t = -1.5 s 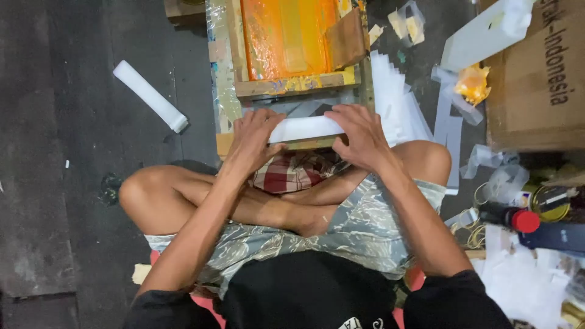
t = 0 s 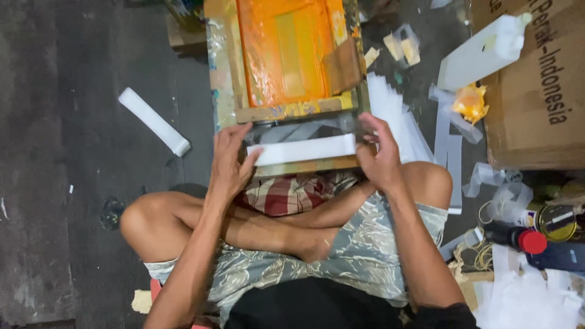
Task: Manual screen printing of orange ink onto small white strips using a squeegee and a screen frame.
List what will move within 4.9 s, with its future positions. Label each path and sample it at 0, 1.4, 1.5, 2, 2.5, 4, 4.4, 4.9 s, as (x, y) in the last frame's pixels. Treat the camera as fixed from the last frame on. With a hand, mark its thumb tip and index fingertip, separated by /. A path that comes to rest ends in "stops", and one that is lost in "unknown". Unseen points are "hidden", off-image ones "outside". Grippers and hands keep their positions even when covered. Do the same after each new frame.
wooden squeegee: (344, 66) (290, 75) (294, 84) (300, 89) (291, 47) (289, 26) (289, 51) (298, 82)
wooden screen frame with orange ink: (292, 50) (282, 39) (286, 39) (289, 44) (286, 42) (290, 45) (286, 46) (286, 41)
left hand: (263, 149)/(252, 124) (249, 67)/(234, 61) (250, 66)/(235, 60) (250, 67)/(237, 61) (248, 70)/(236, 65) (251, 70)/(239, 67) (250, 72)/(239, 70) (250, 67)/(236, 61)
right hand: (359, 147)/(363, 113) (300, 80)/(297, 75) (305, 88)/(303, 84) (307, 100)/(303, 86) (299, 59)/(299, 48) (299, 41)/(295, 21) (302, 61)/(296, 46) (309, 94)/(304, 78)

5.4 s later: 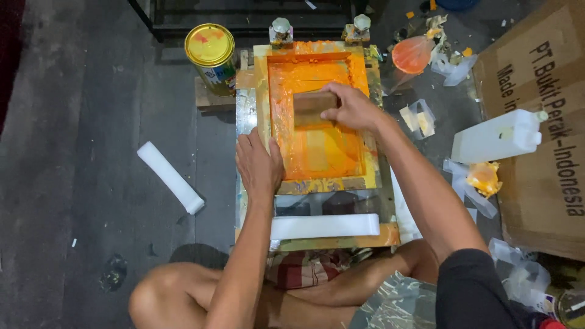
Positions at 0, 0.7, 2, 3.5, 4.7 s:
wooden squeegee: (315, 108) (322, 238) (333, 175) (350, 293) (331, 163)
right hand: (323, 117)/(319, 98) (332, 176)/(329, 165) (333, 151)/(324, 139) (342, 191)/(333, 179) (335, 143)/(330, 130)

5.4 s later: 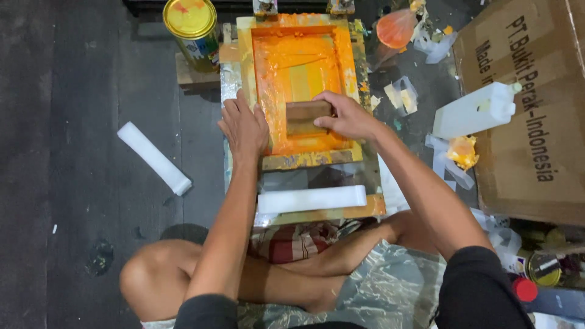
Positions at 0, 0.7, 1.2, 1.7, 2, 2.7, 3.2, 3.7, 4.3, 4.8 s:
wooden squeegee: (309, 117) (307, 120) (347, 115) (355, 117) (355, 112) stops
wooden screen frame with orange ink: (298, 91) (299, 93) (298, 91) (297, 90) (300, 76) (301, 57) (306, 45) (302, 43) (300, 53) (296, 80)
translucent white strip: hidden hidden hidden hidden hidden (313, 138) (313, 138) (313, 138) (309, 147) (326, 157)
left hand: (256, 105)/(242, 92) (256, 109)/(242, 95) (257, 104)/(242, 90) (256, 102)/(241, 89) (256, 111)/(246, 98) (260, 132)/(244, 117) (252, 108)/(237, 91) (249, 105)/(235, 89) (249, 115)/(236, 100) (258, 157)/(242, 139)
right hand: (318, 122)/(312, 107) (315, 127)/(310, 114) (348, 128)/(360, 104) (352, 126)/(377, 107) (361, 142)/(386, 121) (342, 159)/(339, 153) (315, 149)/(308, 132) (318, 153)/(311, 144) (345, 160)/(340, 158) (386, 151)/(383, 145)

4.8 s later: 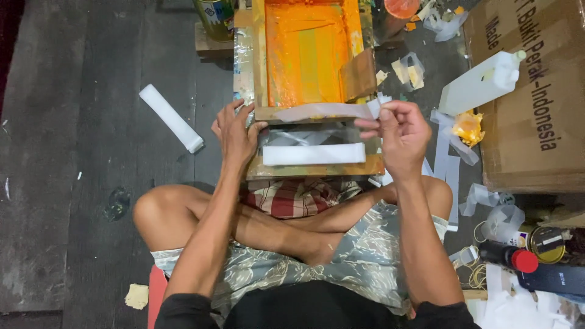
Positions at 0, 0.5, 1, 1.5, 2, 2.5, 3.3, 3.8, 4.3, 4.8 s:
translucent white strip: (329, 111) (231, 84) (170, 94) (191, 121) (185, 121) (186, 121) hidden hidden hidden hidden
translucent white strip: hidden hidden hidden hidden hidden hidden hidden hidden (372, 168) (356, 156)
left hand: (268, 123)/(255, 105) (199, 101)/(236, 112) (171, 112)/(179, 111) (187, 133)/(188, 132) (187, 132)/(188, 132) (179, 129)/(174, 127) (279, 163)/(278, 149) (285, 150)/(283, 152) (286, 140)/(293, 140) (260, 132)/(267, 133)
right hand: (387, 110)/(384, 105) (265, 109)/(263, 110) (195, 115)/(198, 102) (208, 128)/(205, 123) (205, 132)/(207, 134) (190, 118)/(192, 122) (336, 152)/(345, 141) (341, 149)/(347, 142) (327, 160)/(325, 147) (358, 143)/(358, 135)

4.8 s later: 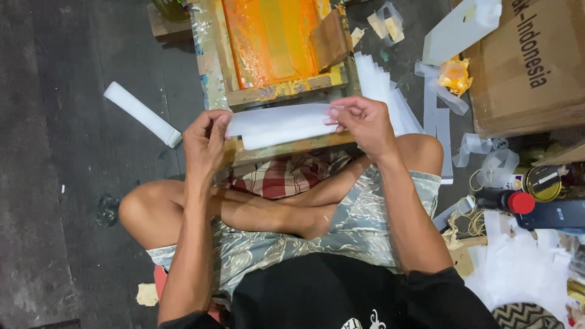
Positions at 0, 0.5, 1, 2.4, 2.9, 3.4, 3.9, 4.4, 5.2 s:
wooden screen frame with orange ink: (274, 35) (274, 35) (274, 35) outside outside outside (268, 16) (270, 22) (272, 23)
stack of white strips: (291, 137) (291, 137) (291, 137) (291, 137) (291, 137) (291, 137) (284, 127) (289, 131) (298, 129)
translucent white strip: (280, 119) (288, 123) (296, 109) (249, 45) (246, 43) (250, 56) (250, 56) hidden hidden
left hand: (225, 116)/(234, 116) (292, 126)/(292, 120) (251, 116)/(254, 110) (195, 12)/outside (196, 15)/outside (198, 17)/(181, 2) (225, 85)/(208, 72) (239, 105)/(218, 91) (272, 145)/(265, 120)
right hand: (332, 112)/(332, 104) (320, 120)/(315, 113) (361, 106)/(360, 96) (277, 104)/(280, 88) (275, 104)/(278, 89) (277, 101)/(277, 89) (321, 112)/(315, 101) (322, 118)/(321, 102) (324, 136)/(318, 108)

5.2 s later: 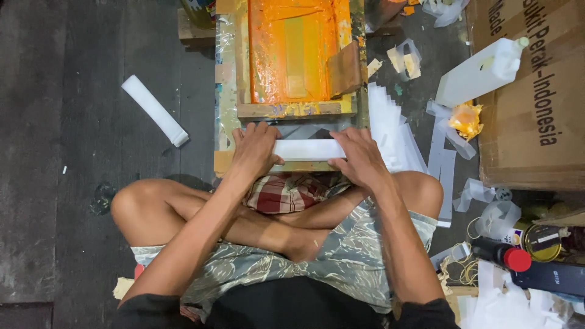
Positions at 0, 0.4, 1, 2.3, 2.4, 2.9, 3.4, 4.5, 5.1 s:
wooden squeegee: (345, 69) (345, 69) (345, 69) (345, 69) (345, 69) (345, 69) (345, 69) (345, 69) (289, 15)
left hand: (280, 163)/(277, 138) (279, 162)/(276, 152) (275, 160)/(274, 152) (291, 163)/(288, 143) (291, 164)/(289, 142) (291, 156)/(286, 139) (286, 166)/(286, 144) (257, 91)/(245, 76) (253, 79)/(238, 70)
right hand: (332, 162)/(330, 135) (329, 168)/(331, 150) (343, 161)/(337, 149) (331, 156)/(336, 136) (334, 163)/(334, 138) (343, 167)/(329, 139) (345, 168)/(334, 141) (357, 97)/(375, 78) (314, 49)/(311, 33)

